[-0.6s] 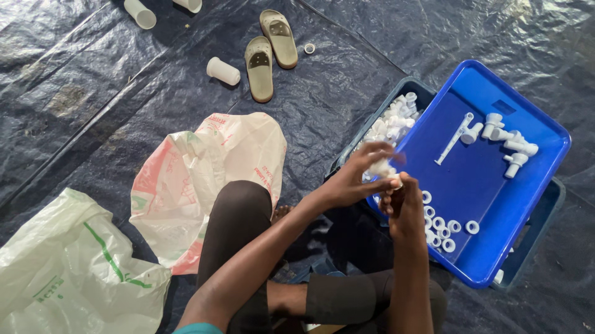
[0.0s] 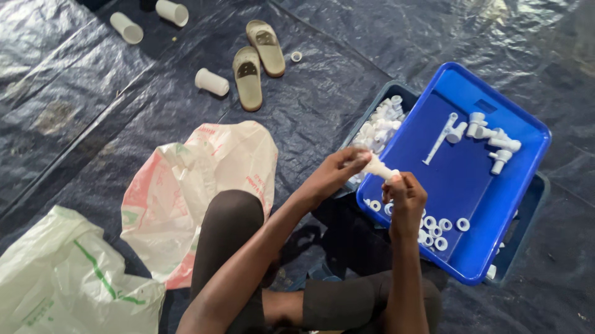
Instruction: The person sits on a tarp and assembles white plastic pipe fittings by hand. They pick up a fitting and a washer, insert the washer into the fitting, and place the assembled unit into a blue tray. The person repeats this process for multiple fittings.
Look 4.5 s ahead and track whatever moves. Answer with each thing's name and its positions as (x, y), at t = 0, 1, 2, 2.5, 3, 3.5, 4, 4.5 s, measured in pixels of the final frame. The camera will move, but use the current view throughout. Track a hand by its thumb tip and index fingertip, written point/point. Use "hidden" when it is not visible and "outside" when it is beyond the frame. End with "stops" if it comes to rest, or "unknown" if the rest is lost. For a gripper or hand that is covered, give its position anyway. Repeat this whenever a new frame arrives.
white plastic pipe fitting: (378, 168) (363, 171) (361, 172) (369, 176) (370, 173) (369, 184) hidden hidden
left hand: (369, 163)/(371, 155) (360, 173)/(362, 157) (352, 161)/(358, 161) (361, 168)/(363, 167) (362, 165)/(364, 170) (366, 177)/(373, 168) (335, 149)/(337, 144) (332, 146)/(332, 149)
right hand: (396, 178)/(386, 183) (382, 177)/(374, 192) (382, 176)/(373, 191) (388, 172)/(377, 189) (389, 177)/(383, 193) (389, 176)/(379, 193) (370, 186)/(365, 192) (288, 254)/(286, 227)

